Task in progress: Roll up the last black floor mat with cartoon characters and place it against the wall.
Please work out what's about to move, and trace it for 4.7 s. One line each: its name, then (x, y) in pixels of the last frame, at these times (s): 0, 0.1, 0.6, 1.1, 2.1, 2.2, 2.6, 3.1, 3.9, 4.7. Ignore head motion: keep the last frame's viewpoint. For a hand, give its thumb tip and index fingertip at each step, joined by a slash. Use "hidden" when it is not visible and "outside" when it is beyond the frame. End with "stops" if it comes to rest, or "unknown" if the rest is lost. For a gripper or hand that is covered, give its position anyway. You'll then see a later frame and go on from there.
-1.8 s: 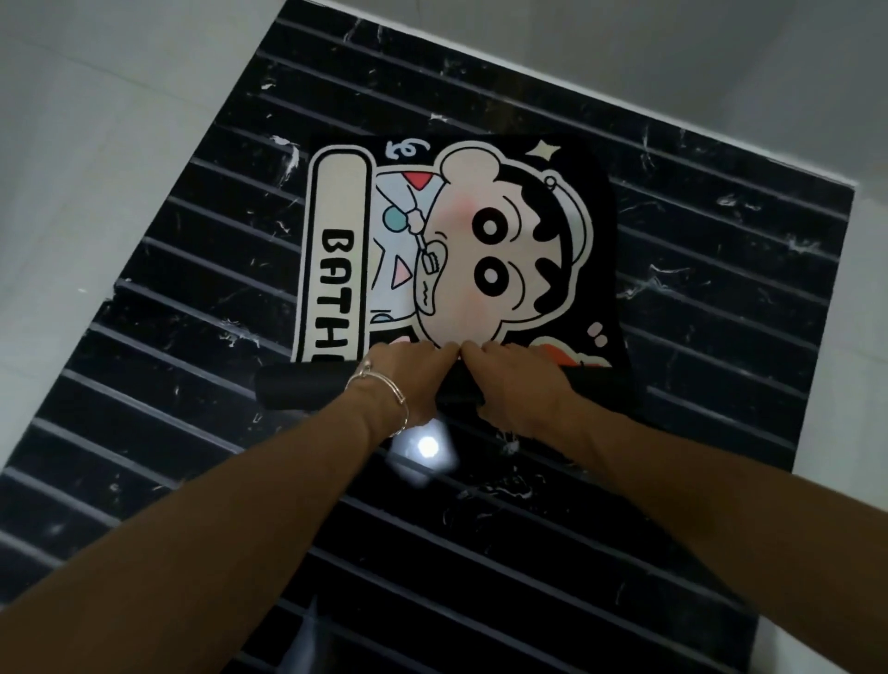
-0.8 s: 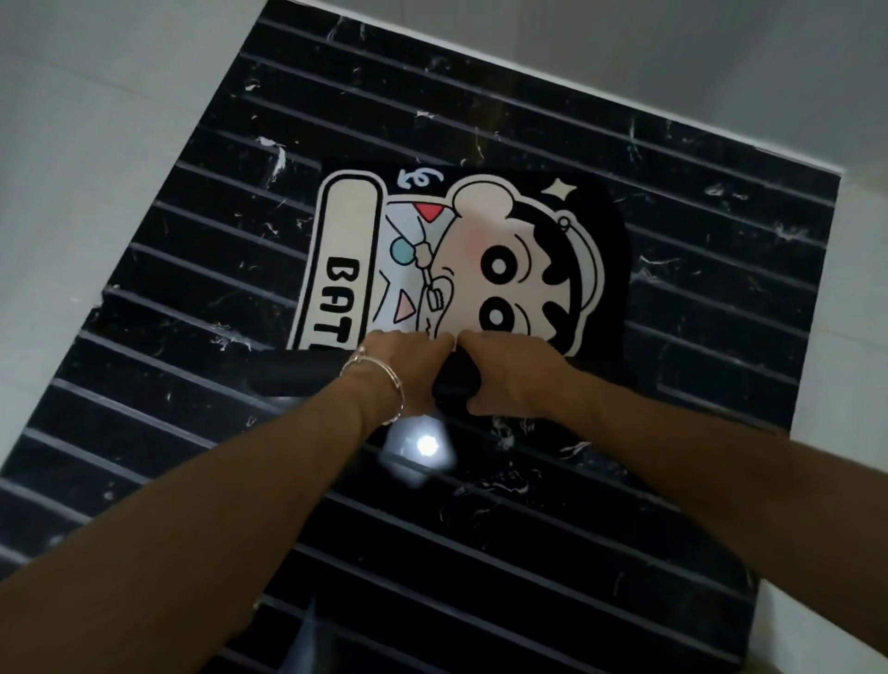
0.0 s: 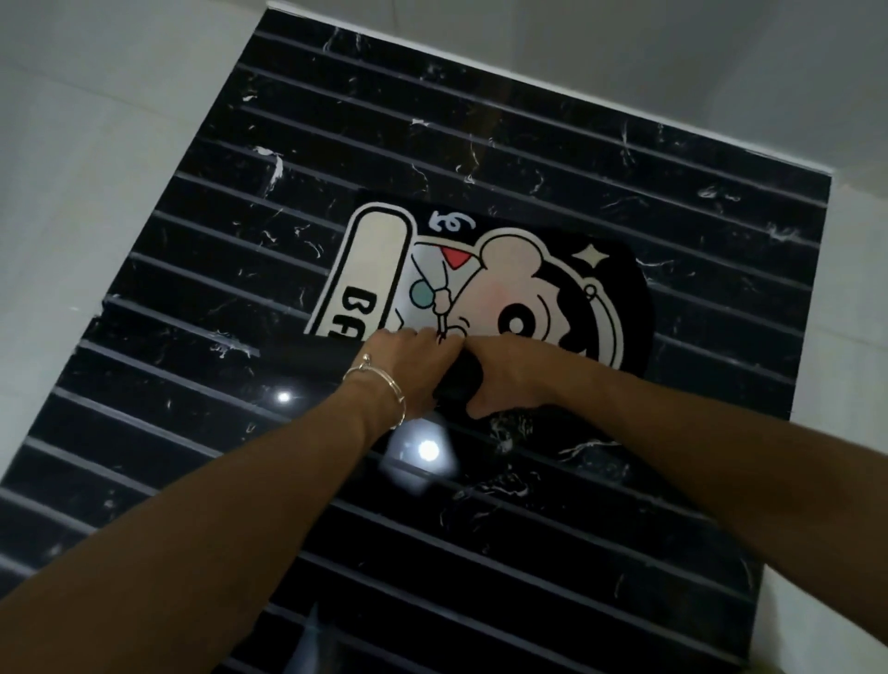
black cartoon bath mat: (465, 314) (452, 325) (455, 332) (459, 338) (463, 349) (457, 358) (459, 357) (458, 361) (463, 352) (467, 344)
left hand: (440, 385)/(450, 336) (444, 402)/(441, 350) (445, 403)/(440, 353) (445, 393)/(444, 343) (444, 383)/(449, 334) (443, 394)/(443, 351) (442, 381)/(450, 329) (451, 385)/(453, 331) (446, 387)/(455, 322) (452, 388)/(447, 337)
right hand: (470, 415)/(462, 374) (459, 408)/(457, 353) (456, 416)/(455, 363) (457, 403)/(457, 353) (468, 404)/(468, 358) (465, 400)/(465, 346) (472, 398)/(465, 350) (466, 394)/(460, 336) (471, 388)/(469, 346) (483, 365)/(475, 310)

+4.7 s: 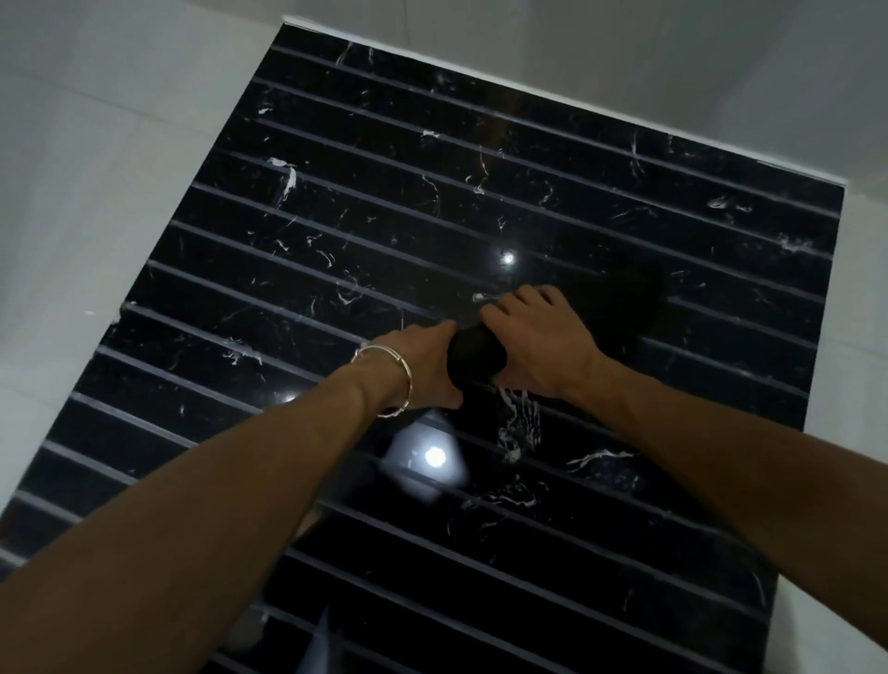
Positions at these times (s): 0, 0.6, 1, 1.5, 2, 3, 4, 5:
black cartoon bath mat: (476, 352) (479, 277) (515, 297) (468, 239) (448, 273) (363, 250) (372, 317) (215, 486)
left hand: (461, 396)/(456, 345) (493, 331)/(452, 298) (549, 355)/(496, 316) (455, 347)/(459, 297) (376, 268)/(394, 211) (346, 161)/(339, 182) (369, 257)/(320, 253) (134, 393)/(161, 424)
right hand: (492, 373)/(485, 318) (469, 226)/(526, 197) (493, 241)/(526, 213) (503, 240)/(463, 226) (484, 223)/(435, 246) (339, 286)/(367, 195) (367, 353)/(371, 278) (190, 554)/(121, 454)

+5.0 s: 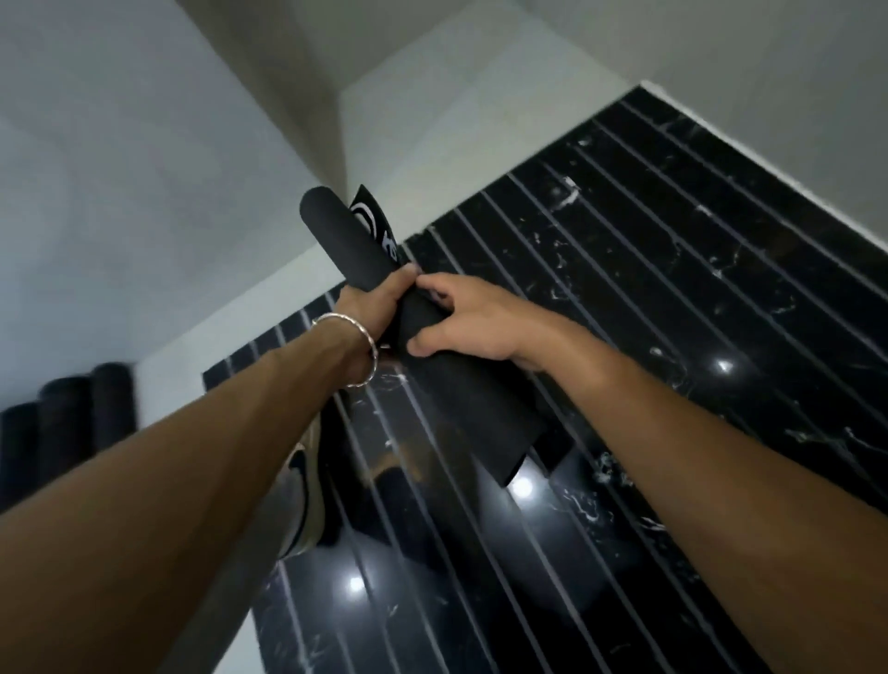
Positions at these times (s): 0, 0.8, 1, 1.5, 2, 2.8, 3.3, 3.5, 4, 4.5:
black cartoon bath mat: (422, 331) (141, 411) (100, 444) (104, 462) (123, 466) (108, 468) (106, 471) stops
left hand: (417, 260)/(411, 286) (138, 389)/(126, 375) (98, 431)/(89, 421) (121, 453)/(95, 445) (133, 459)/(98, 448) (118, 465)/(85, 450) (107, 468)/(95, 462) (99, 469)/(94, 454) (80, 471)/(88, 458) (103, 473)/(114, 477)
right hand: (407, 346)/(399, 285) (114, 444)/(149, 368) (96, 472)/(109, 409) (112, 488)/(112, 470) (135, 487)/(130, 470) (119, 492)/(113, 479) (120, 494)/(118, 477) (118, 490)/(113, 482) (121, 491)/(117, 483) (113, 495)/(123, 488)

